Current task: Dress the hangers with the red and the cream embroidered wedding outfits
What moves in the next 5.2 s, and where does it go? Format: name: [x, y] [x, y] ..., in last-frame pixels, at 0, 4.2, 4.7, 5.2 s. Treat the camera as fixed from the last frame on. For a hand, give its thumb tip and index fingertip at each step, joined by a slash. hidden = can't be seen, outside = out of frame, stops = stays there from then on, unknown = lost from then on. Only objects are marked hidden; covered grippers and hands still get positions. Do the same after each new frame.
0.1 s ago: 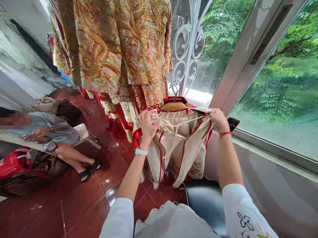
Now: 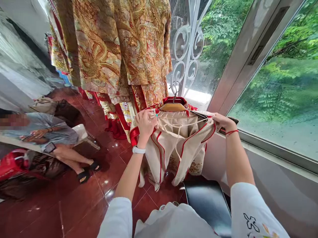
cream skirt with red trim: [175, 144] hidden [201, 204] [201, 204]
red embroidered jacket: [135, 134] [176, 127] [170, 134] [174, 124]
left hand: [156, 117]/[153, 112] [172, 122]/[172, 123] [184, 171]/[181, 168] [170, 137]/[163, 131]

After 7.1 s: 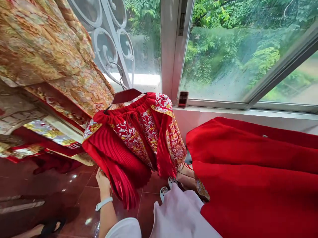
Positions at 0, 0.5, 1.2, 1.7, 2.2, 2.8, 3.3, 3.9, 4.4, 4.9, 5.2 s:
red embroidered pleated skirt: [134, 142] [135, 137] [136, 129] [140, 130] [135, 132] [130, 132] [133, 130] [134, 128] [147, 141] [161, 163] [163, 172]

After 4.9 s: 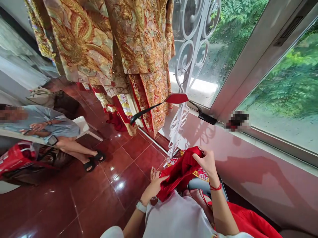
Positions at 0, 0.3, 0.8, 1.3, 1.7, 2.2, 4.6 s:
red embroidered pleated skirt: [181, 172] [180, 180] [185, 190] [183, 190] [189, 186] [184, 179] [164, 142]
left hand: [157, 187]/[168, 178] [162, 180]/[160, 173] [146, 187]/[153, 182] [142, 195]/[147, 186] [143, 187]/[146, 175] [144, 180]/[149, 166] unknown
right hand: [195, 155]/[198, 157] [196, 168]/[194, 166] [231, 189]/[233, 178] [223, 188]/[218, 180] [232, 181]/[223, 170] [218, 164]/[220, 149] [202, 120]/[202, 108]

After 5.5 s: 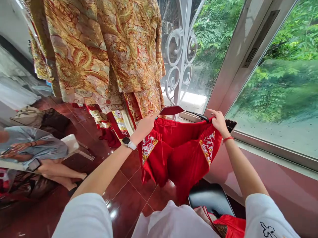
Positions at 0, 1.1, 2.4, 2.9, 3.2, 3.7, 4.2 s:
red embroidered pleated skirt: [179, 152] [177, 150] [171, 143] [171, 143] [168, 147] stops
left hand: [152, 119]/[158, 112] [152, 122]/[157, 115] [156, 143]/[159, 133] [155, 153]/[157, 144] [158, 164]/[159, 158] [166, 175]/[169, 174] [164, 171]/[166, 171]

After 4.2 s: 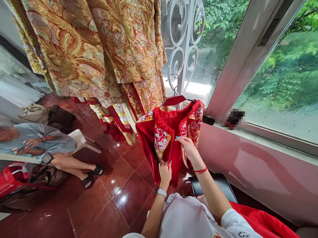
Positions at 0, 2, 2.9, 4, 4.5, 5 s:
left hand: [168, 163]/[170, 163] [161, 94]/[161, 103] [147, 116]/[149, 119] [179, 160]/[176, 168] [178, 143]/[174, 139] [173, 145]/[173, 147]
right hand: [177, 137]/[176, 141] [171, 161]/[169, 164] [184, 161]/[185, 169] [170, 123]/[171, 126] [162, 122]/[168, 124] [176, 135]/[170, 135]

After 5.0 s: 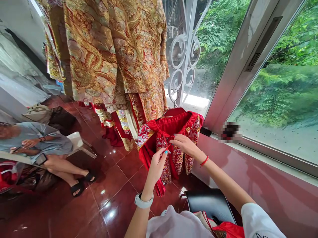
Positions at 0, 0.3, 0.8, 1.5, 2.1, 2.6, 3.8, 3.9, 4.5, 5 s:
left hand: [169, 151]/[169, 154] [171, 147]/[173, 156] [165, 132]/[170, 132] [105, 137]/[100, 139] [96, 150]/[91, 153] [107, 154]/[104, 154] [159, 134]/[155, 136] [161, 139]/[159, 138] [171, 130]/[174, 125] [169, 128]/[171, 128]
right hand: [173, 143]/[168, 142] [165, 143]/[161, 138] [169, 137]/[166, 143] [178, 136]/[174, 140] [188, 124]/[185, 128] [191, 122]/[184, 125] [187, 134]/[178, 130] [186, 134]/[178, 129] [170, 128]/[170, 130] [172, 126]/[169, 129]

